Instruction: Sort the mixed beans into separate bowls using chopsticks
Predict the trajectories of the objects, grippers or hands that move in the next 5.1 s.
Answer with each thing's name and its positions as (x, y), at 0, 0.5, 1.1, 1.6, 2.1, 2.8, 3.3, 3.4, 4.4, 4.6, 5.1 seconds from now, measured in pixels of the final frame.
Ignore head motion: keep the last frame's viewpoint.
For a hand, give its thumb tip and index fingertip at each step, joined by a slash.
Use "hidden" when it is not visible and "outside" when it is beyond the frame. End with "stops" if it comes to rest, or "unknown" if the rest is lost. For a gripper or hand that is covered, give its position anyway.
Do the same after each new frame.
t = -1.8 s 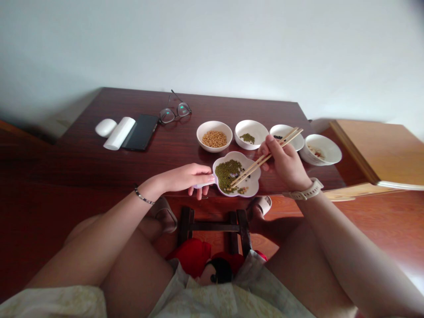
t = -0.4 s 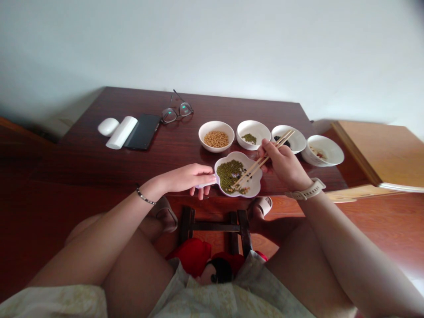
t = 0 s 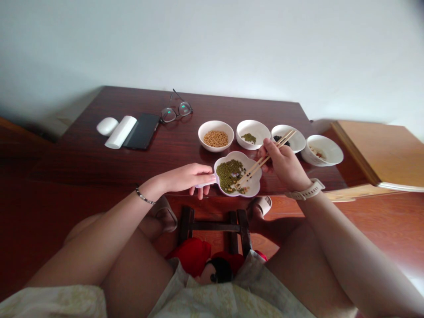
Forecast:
right hand: (266, 138)/(263, 158) (269, 135)/(266, 156) (269, 136)/(265, 156) (261, 138)/(261, 158) (256, 139)/(257, 158) stops

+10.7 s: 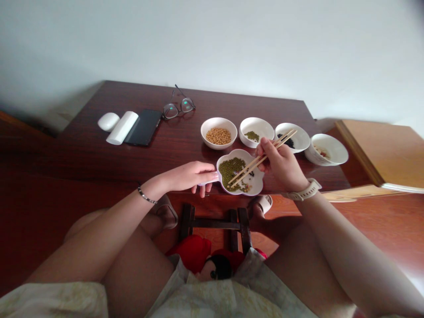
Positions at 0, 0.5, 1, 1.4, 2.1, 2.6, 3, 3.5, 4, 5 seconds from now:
pair of wooden chopsticks: (262, 158) (262, 158) (259, 158) (266, 154) (268, 150) (270, 147) (269, 146) (265, 147) (260, 148) (254, 148)
left hand: (222, 178)/(214, 185) (222, 177)/(215, 185) (222, 178)/(215, 186) (222, 177)/(214, 185) (219, 172)/(213, 184) (220, 176)/(213, 186) (219, 177)/(213, 187) (211, 183)/(213, 189) (206, 187)/(213, 189) (211, 183)/(212, 189)
right hand: (262, 137)/(259, 156) (260, 138)/(258, 157) (258, 138)/(256, 157) (267, 131)/(263, 152) (271, 127)/(266, 147) (274, 122)/(271, 143) (273, 122)/(269, 143) (267, 123)/(265, 143) (261, 125)/(258, 145) (251, 128)/(250, 148)

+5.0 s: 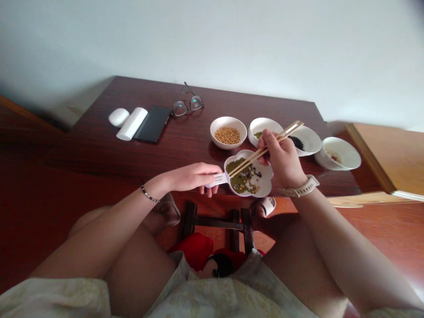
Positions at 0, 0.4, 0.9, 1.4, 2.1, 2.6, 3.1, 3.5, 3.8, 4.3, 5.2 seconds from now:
pair of wooden chopsticks: (266, 149) (271, 150) (273, 152) (277, 152) (288, 148) (303, 139) (290, 118) (297, 128) (293, 147) (286, 154) (284, 154)
left hand: (220, 182)/(220, 188) (220, 182)/(220, 187) (221, 181)/(223, 186) (222, 181)/(224, 186) (228, 177)/(222, 185) (231, 176)/(222, 184) (232, 175)/(218, 184) (233, 176)/(219, 184) stops
right hand: (264, 128)/(261, 149) (272, 129)/(267, 149) (274, 132)/(269, 152) (278, 131)/(272, 153) (293, 126)/(284, 148) (318, 112)/(304, 136) (310, 92)/(293, 116) (319, 100)/(300, 126) (302, 122)/(293, 143) (286, 133)/(280, 152) (283, 135)/(279, 153)

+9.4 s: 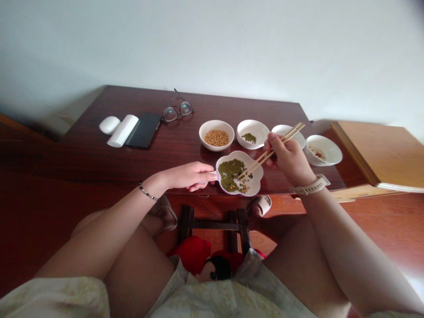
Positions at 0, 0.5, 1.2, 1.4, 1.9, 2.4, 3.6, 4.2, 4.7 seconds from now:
pair of wooden chopsticks: (271, 152) (272, 151) (273, 151) (272, 151) (260, 156) (256, 158) (254, 157) (256, 157) (257, 154)
right hand: (268, 132)/(267, 152) (269, 132)/(268, 152) (270, 133)/(269, 152) (268, 133)/(267, 152) (257, 138)/(257, 156) (254, 140)/(254, 158) (252, 138)/(252, 156) stops

